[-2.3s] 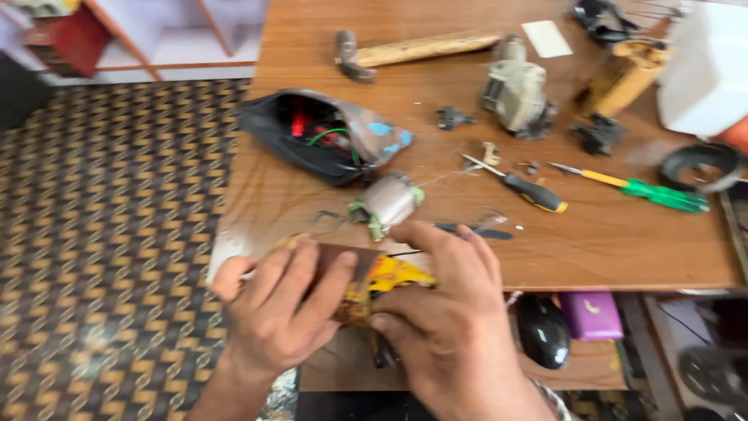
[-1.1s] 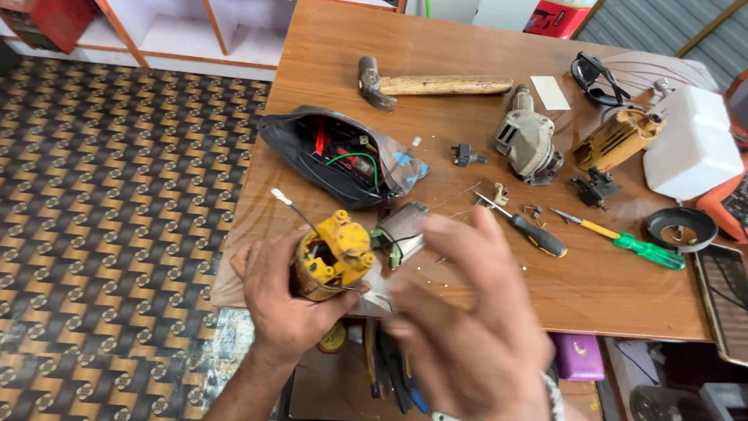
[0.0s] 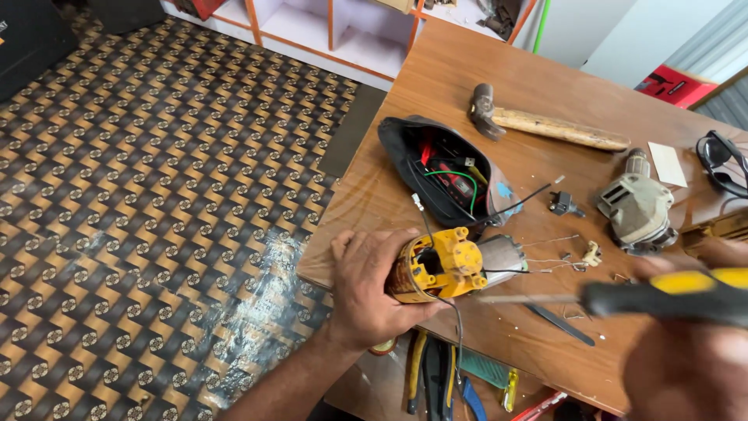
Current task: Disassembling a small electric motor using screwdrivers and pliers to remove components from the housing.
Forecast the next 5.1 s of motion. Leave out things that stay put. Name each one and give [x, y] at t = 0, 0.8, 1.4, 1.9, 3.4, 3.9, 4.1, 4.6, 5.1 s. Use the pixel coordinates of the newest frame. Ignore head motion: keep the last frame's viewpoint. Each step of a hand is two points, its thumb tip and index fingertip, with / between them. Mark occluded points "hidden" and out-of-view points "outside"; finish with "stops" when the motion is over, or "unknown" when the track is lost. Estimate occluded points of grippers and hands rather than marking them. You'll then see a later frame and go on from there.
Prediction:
yellow motor housing with wires: [435, 268] [438, 267] [434, 270] [429, 267] [417, 266] [419, 268] [417, 269] [419, 268] [421, 274]
black and yellow screwdriver: [654, 297] [535, 245] [497, 226] [495, 232] [453, 263] [438, 256] [456, 240] [439, 244] [446, 254]
right hand: [726, 323]/outside [555, 272]/[609, 232] [482, 253]/[542, 178] [485, 252]/[524, 192] [432, 290]/[444, 182] [428, 279]/[417, 185] [433, 285]/[437, 192] [428, 279]/[412, 173] [431, 270]/[415, 190]

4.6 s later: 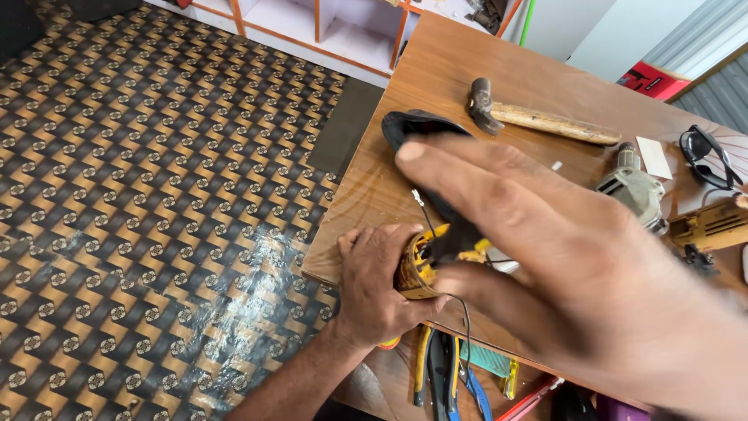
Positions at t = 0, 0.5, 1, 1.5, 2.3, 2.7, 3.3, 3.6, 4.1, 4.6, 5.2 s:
yellow motor housing with wires: [425, 263] [426, 269] [425, 266] [426, 267] [428, 274] [424, 273] [417, 277] [427, 282] [417, 281] [421, 283] [428, 286]
black and yellow screwdriver: [458, 239] [468, 248] [485, 221] [474, 220] [465, 241] [459, 240] [454, 234] [465, 249] [462, 215] [453, 212] [464, 239]
left hand: [455, 299]/[418, 226] [452, 300]/[416, 228] [447, 296]/[416, 227] [450, 298]/[419, 230] [452, 307]/[423, 235] [452, 307]/[417, 237] [456, 309]/[417, 237] [456, 311]/[413, 236] [455, 310]/[414, 239] stops
right hand: [449, 275]/[436, 167] [456, 265]/[442, 184] [440, 257]/[452, 188] [440, 260]/[420, 184] [452, 230]/[460, 175] [440, 238]/[450, 205] [406, 259]/[407, 215] [452, 282]/[421, 224] [424, 246]/[439, 191] [417, 235]/[433, 186] [437, 291]/[415, 255]

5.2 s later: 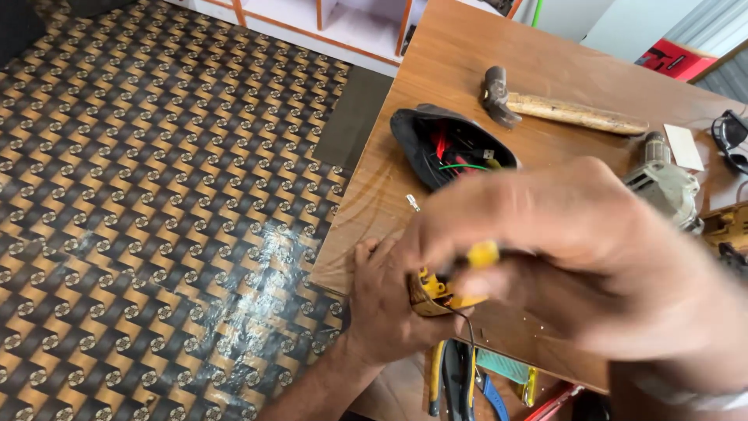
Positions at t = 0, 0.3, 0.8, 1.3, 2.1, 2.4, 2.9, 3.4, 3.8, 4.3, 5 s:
yellow motor housing with wires: [437, 291] [423, 285] [430, 298] [493, 286] [418, 312] [434, 282] [429, 292] [512, 326] [568, 347] [575, 328] [578, 354]
black and yellow screwdriver: [473, 257] [442, 268] [462, 267] [492, 266] [465, 282] [513, 313] [578, 354] [629, 387] [650, 392] [630, 378] [610, 394]
left hand: [470, 320]/[426, 239] [467, 323]/[429, 241] [470, 324]/[436, 246] [472, 330]/[432, 233] [466, 311]/[430, 236] [463, 311]/[426, 239] [461, 327]/[429, 243] [471, 341]/[501, 276] [528, 366]/[568, 290] [520, 338]/[572, 282] [537, 326]/[571, 307]
right hand: [444, 314]/[419, 277] [429, 248]/[445, 206] [436, 304]/[419, 250] [536, 289]/[520, 295] [401, 342]/[483, 368] [551, 197]/[511, 284] [516, 194]/[477, 261] outside/[645, 366] outside/[682, 375] [640, 394]/[624, 372] [627, 402]/[602, 394]

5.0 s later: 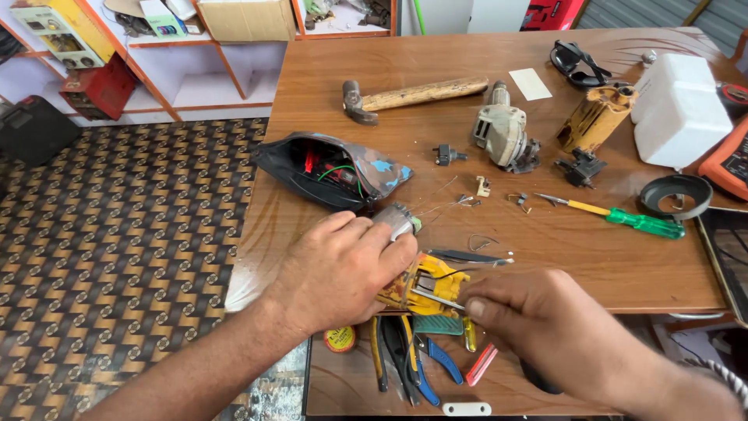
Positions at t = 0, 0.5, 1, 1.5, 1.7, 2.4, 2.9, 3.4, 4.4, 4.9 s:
yellow motor housing with wires: [423, 284] [301, 273] [322, 274] [337, 285] [340, 293] [347, 306] [351, 310] [347, 307] [343, 294] [345, 292]
black and yellow screwdriver: [467, 308] [603, 214] [575, 215] [572, 200] [610, 214] [444, 289] [419, 298] [394, 288] [380, 244] [424, 250]
left hand: [392, 274]/[401, 249] [348, 299]/[304, 232] [364, 306]/[325, 247] [371, 315]/[337, 249] [374, 313]/[337, 249] [367, 314]/[332, 259] [362, 316]/[331, 261] [366, 313]/[331, 258] [376, 316]/[338, 252] [373, 316]/[338, 249]
right hand: [476, 309]/[468, 311] [594, 228]/[602, 203] [556, 219]/[568, 213] [557, 208]/[581, 217] [583, 223]/[589, 225] [416, 308]/[409, 291] [394, 311]/[385, 296] [381, 308]/[373, 284] [367, 275]/[360, 264] [393, 277]/[389, 253]

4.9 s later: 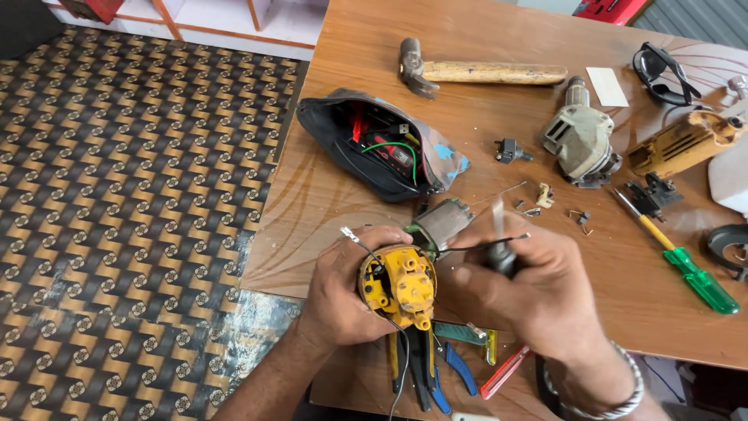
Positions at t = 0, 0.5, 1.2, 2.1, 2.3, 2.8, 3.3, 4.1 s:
yellow motor housing with wires: [397, 285] [395, 288] [392, 282] [397, 299] [398, 302] [398, 300] [399, 301] [390, 264]
black and yellow screwdriver: [501, 255] [465, 270] [465, 285] [464, 281] [465, 287] [468, 275] [464, 282] [532, 291]
right hand: [458, 279]/[458, 251] [437, 289]/[436, 270] [448, 292]/[437, 267] [435, 306]/[445, 285] [439, 308]/[441, 283] [436, 307]/[449, 296] [443, 307]/[438, 286] [524, 322]/[536, 243]

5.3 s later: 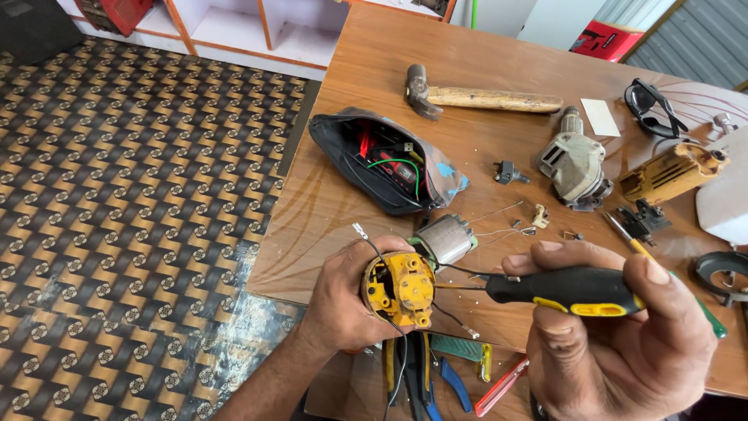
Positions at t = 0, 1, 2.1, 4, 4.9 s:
yellow motor housing with wires: [399, 289] [396, 284] [399, 287] [388, 257] hidden
black and yellow screwdriver: [547, 290] [502, 286] [490, 266] hidden hidden
left hand: [419, 326]/[404, 248] [423, 329]/[403, 250] [426, 331]/[403, 250] [421, 304]/[393, 235] unknown
right hand: [543, 318]/[628, 284] [494, 319]/[546, 236] [486, 290]/[507, 189] [468, 262]/[480, 208] outside

